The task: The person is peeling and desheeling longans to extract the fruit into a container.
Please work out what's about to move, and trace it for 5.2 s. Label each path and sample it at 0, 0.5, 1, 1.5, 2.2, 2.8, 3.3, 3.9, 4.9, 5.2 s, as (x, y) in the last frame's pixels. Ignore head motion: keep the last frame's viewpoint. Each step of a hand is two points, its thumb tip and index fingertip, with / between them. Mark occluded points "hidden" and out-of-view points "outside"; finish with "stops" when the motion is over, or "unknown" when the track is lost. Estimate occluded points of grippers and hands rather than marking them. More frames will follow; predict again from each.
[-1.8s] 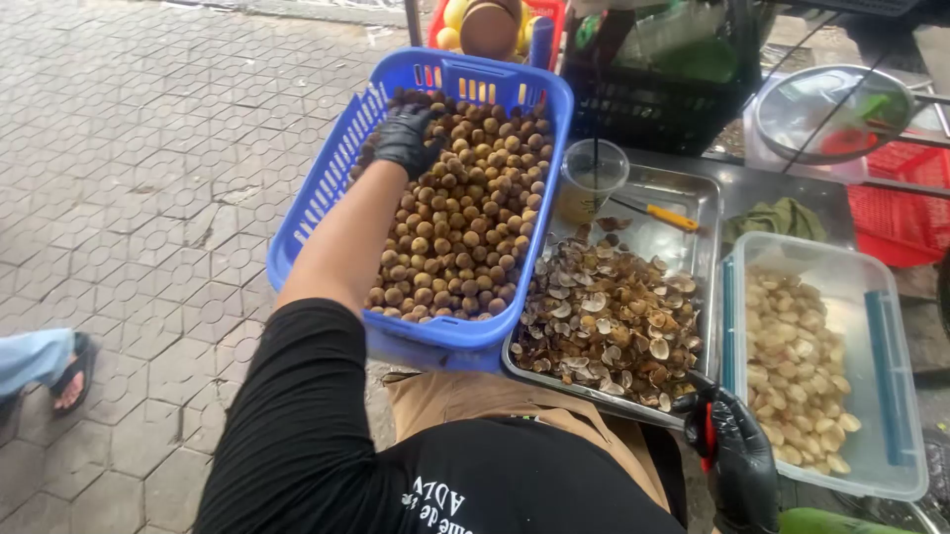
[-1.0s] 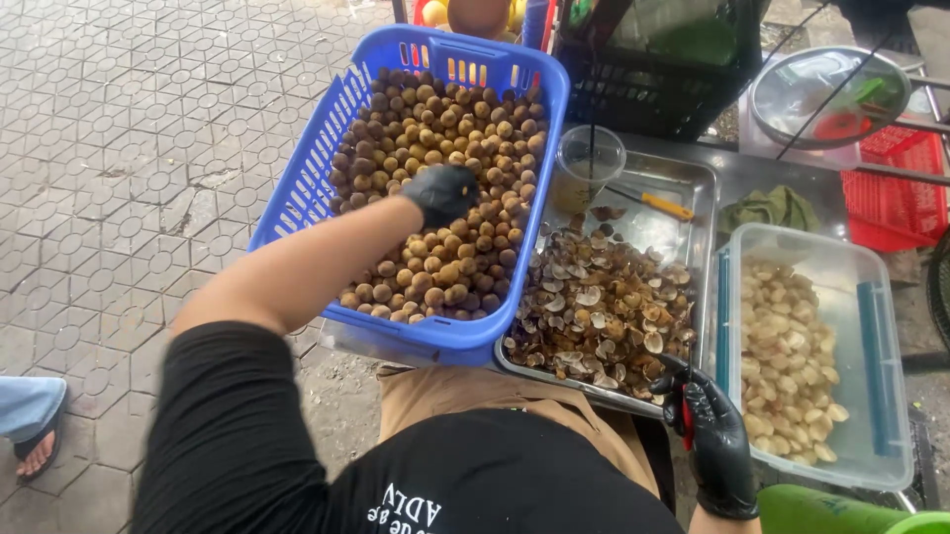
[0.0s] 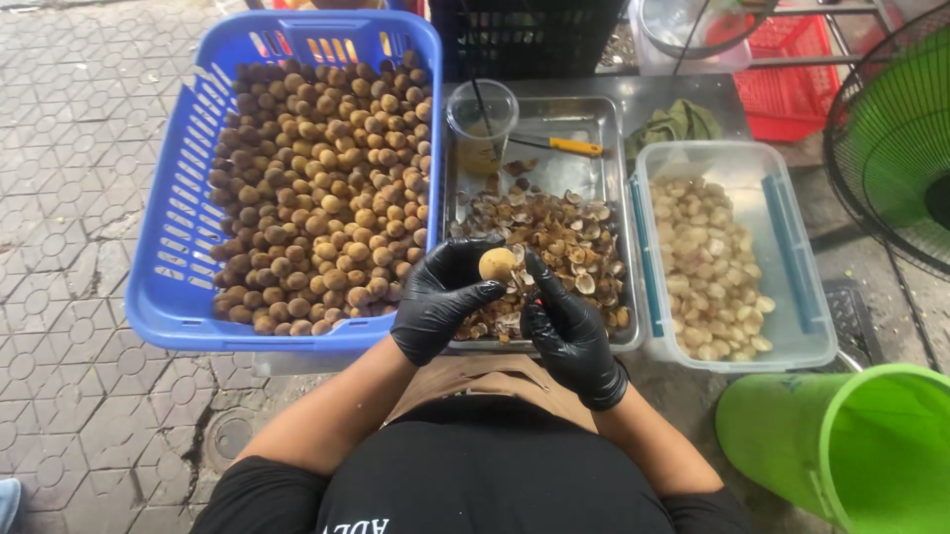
red-handled knife: (534, 298) (545, 286) (544, 292) (542, 297) (559, 292) (575, 287) (576, 277) (569, 311) (578, 268) (575, 277)
longan fruit: (497, 264) (522, 269) (524, 262) (521, 265) (516, 259) (522, 266) (532, 265) (504, 240) (524, 260) (520, 264)
left hand: (495, 287)/(494, 244) (524, 291)/(519, 256) (513, 271)/(526, 242) (519, 289)/(526, 246) (513, 279)/(509, 243) (518, 286)/(518, 248) (515, 268)/(532, 252) (486, 240)/(506, 238) (503, 257)/(528, 258) (527, 273)/(535, 238)
right hand: (527, 313)/(533, 256) (546, 301)/(546, 265) (584, 293)/(587, 254) (556, 325)/(537, 282) (546, 314)/(542, 269) (550, 278)/(550, 268) (561, 282)/(551, 271) (582, 277)/(587, 283) (566, 268)/(557, 262) (556, 272)/(551, 265)

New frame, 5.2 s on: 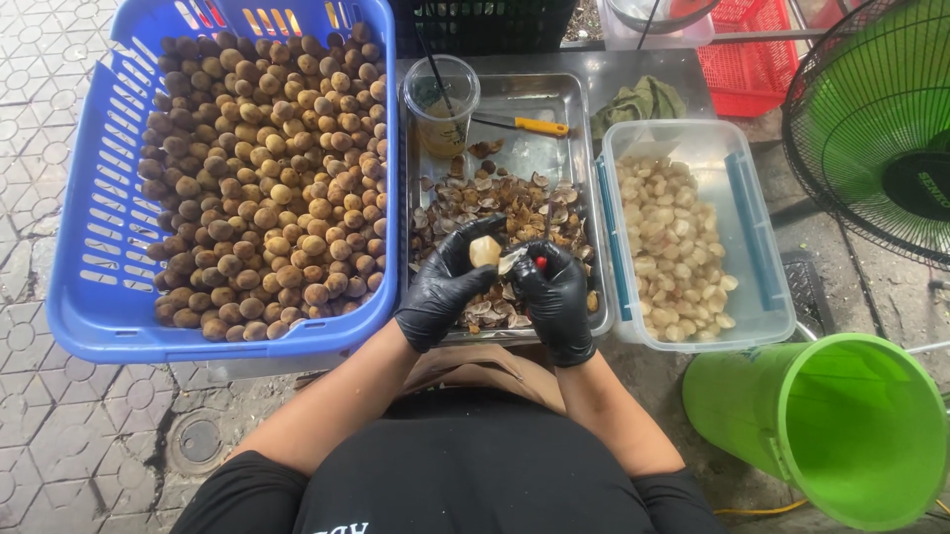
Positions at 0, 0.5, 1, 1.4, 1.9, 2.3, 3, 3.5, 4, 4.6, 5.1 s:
red-handled knife: (540, 263) (563, 255) (526, 276) (526, 278) (547, 261) (557, 270) (560, 278) (601, 259) (721, 235) hidden hidden
longan fruit: (484, 252) (475, 257) (482, 264) (481, 267) (477, 256) (483, 245) (514, 252) (555, 257) (649, 224) (603, 182) (654, 210)
left hand: (490, 261)/(497, 225) (490, 274)/(490, 230) (492, 279)/(498, 240) (489, 280)/(496, 243) (485, 274)/(487, 241) (484, 249)/(489, 221) (515, 265)/(513, 222) (562, 264)/(575, 229) (641, 233)/(654, 216) (590, 161)/(624, 155) (646, 184)/(686, 188)
right hand: (521, 258)/(515, 252) (537, 250)/(543, 247) (501, 276)/(503, 257) (501, 277)/(502, 260) (523, 267)/(519, 266) (528, 266)/(526, 260) (533, 277)/(534, 249) (585, 249)/(582, 255) (699, 220)/(696, 221) (684, 239)/(679, 188) (666, 242)/(667, 199)

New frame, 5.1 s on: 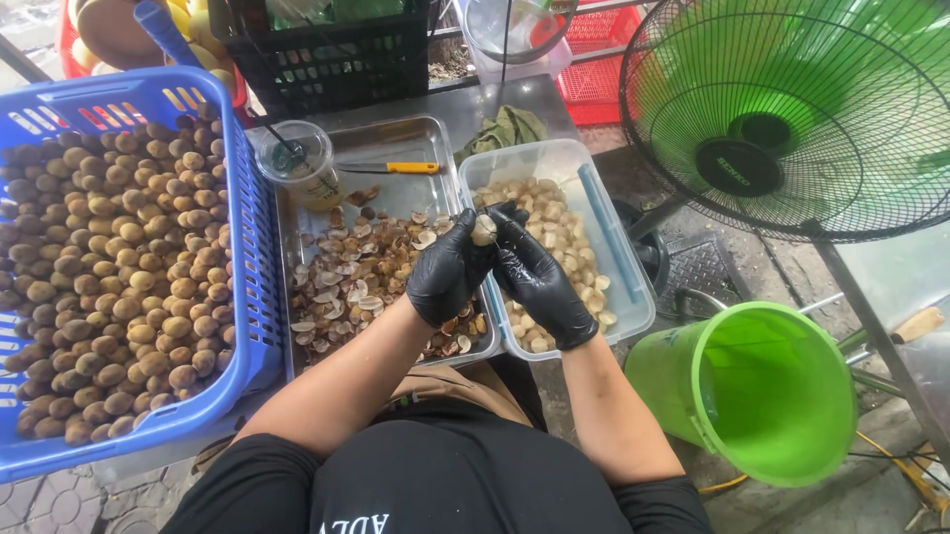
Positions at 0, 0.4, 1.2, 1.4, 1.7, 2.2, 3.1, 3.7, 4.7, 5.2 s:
red-handled knife: hidden hidden (556, 262) (506, 283) (473, 295) (475, 310) (443, 329) (431, 338) (306, 329) hidden
longan fruit: (484, 230) (517, 233) hidden hidden hidden hidden hidden hidden hidden hidden
longan fruit: hidden hidden hidden hidden hidden hidden hidden hidden (280, 309) (309, 312)
left hand: (469, 209)/(511, 204) (487, 199)/(546, 211) (254, 120)/(274, 92) (86, 185)/(83, 182) (125, 313)/(57, 308) (257, 306)/(220, 279) (217, 292)/(212, 275) (156, 258)/(150, 252) (282, 327)/(280, 289) (286, 327)/(304, 294)
right hand: (499, 257)/(492, 218) (519, 248)/(523, 219) (554, 237)/(543, 204) (493, 261)/(482, 224) (459, 278)/(450, 245) (461, 290)/(453, 261) (430, 307)/(417, 280) (421, 315)/(406, 291) (322, 343)/(291, 303) (357, 328)/(343, 290)

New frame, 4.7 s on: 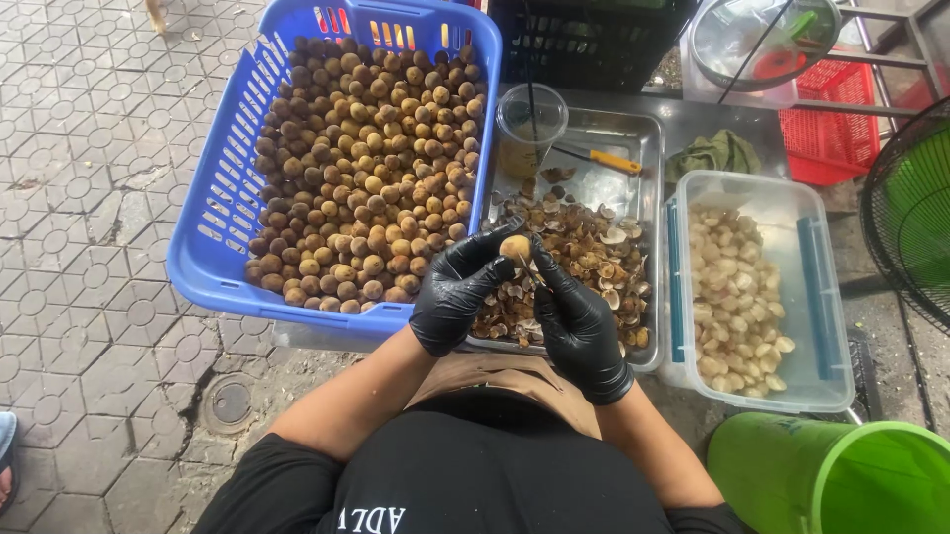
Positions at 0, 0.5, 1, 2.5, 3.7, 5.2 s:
red-handled knife: (536, 276) hidden hidden (569, 285) (593, 286) (637, 258)
longan fruit: (515, 249) (526, 261) (521, 256) (529, 263) (546, 264) (535, 269)
left hand: (508, 266)/(512, 231) (514, 267)/(530, 244) (516, 276)/(522, 235) (529, 282)/(527, 244) (544, 278)/(545, 248) (540, 281)/(551, 242)
right hand: (538, 294)/(538, 248) (555, 293)/(558, 254) (586, 292)/(594, 257) (548, 275)/(551, 256) (567, 278)/(569, 260) (614, 249)/(619, 248)

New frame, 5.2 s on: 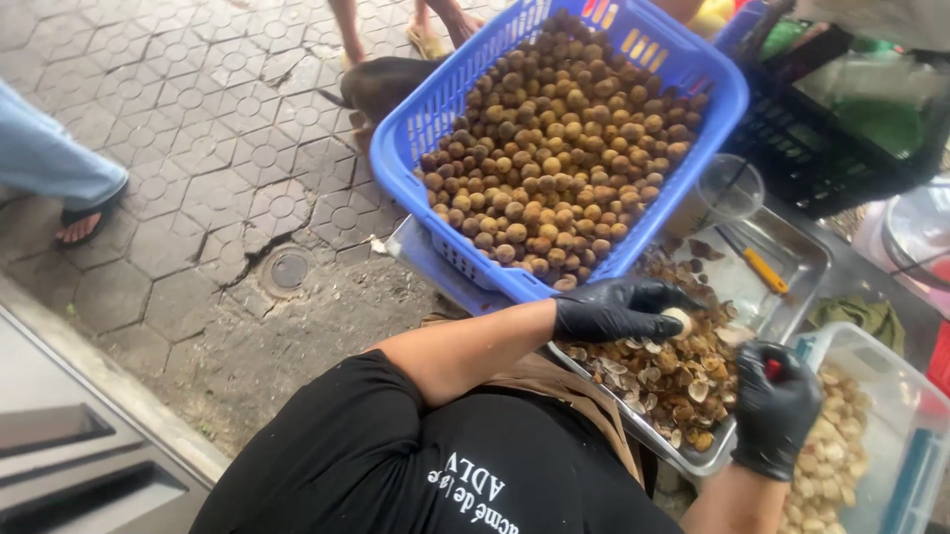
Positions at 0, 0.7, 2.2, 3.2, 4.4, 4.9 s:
red-handled knife: (772, 368) (715, 374) (734, 373) (702, 363) (697, 365) (726, 358)
longan fruit: (675, 320) (679, 335) (679, 323) (668, 329) (659, 335) (666, 307)
left hand: (678, 333)/(702, 306) (677, 352)/(715, 293) (677, 342)/(704, 287) (677, 346)/(705, 319) (670, 351)/(693, 332) (662, 305)/(680, 292)
right hand: (753, 346)/(756, 348) (695, 358)/(703, 343) (705, 352)/(709, 347) (678, 348)/(682, 339) (671, 348)/(673, 339) (701, 346)/(700, 342)

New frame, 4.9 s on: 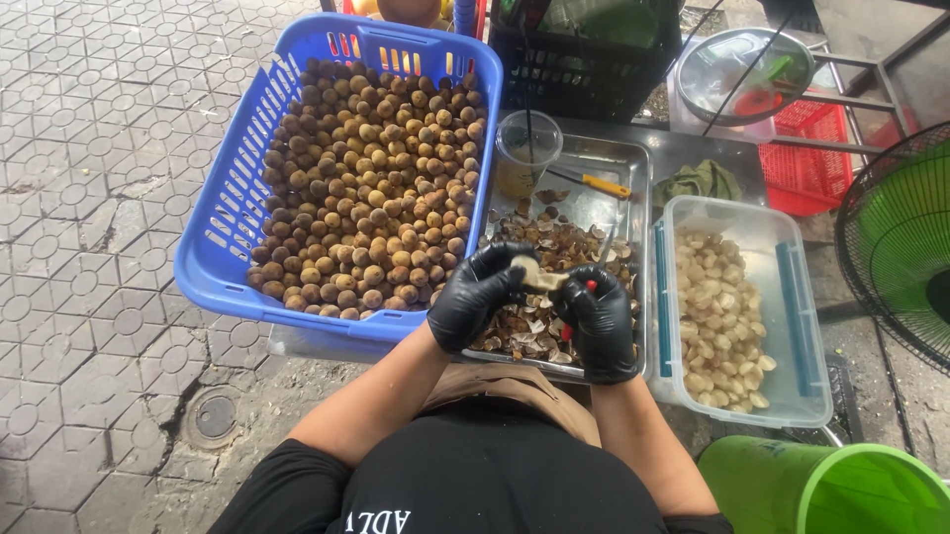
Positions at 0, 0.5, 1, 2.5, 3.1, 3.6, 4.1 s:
red-handled knife: (592, 285) (564, 313) hidden (722, 364) (631, 351) (528, 297) hidden
longan fruit: (524, 270) (517, 253) (581, 276) hidden hidden hidden hidden
longan fruit: hidden hidden hidden hidden (434, 154) (508, 269) (523, 282)
left hand: (516, 272)/(528, 251) (501, 250)/(515, 240) (567, 272)/(580, 260) (395, 147)/(374, 145) (443, 174)/(445, 145) (502, 282)/(511, 253) (512, 287)/(527, 265)
right hand: (569, 286)/(567, 283) (567, 296)/(561, 253) (593, 311)/(594, 273) (737, 338)/(732, 310) (639, 329)/(632, 295) (526, 312)/(528, 264) (562, 305)/(564, 279)

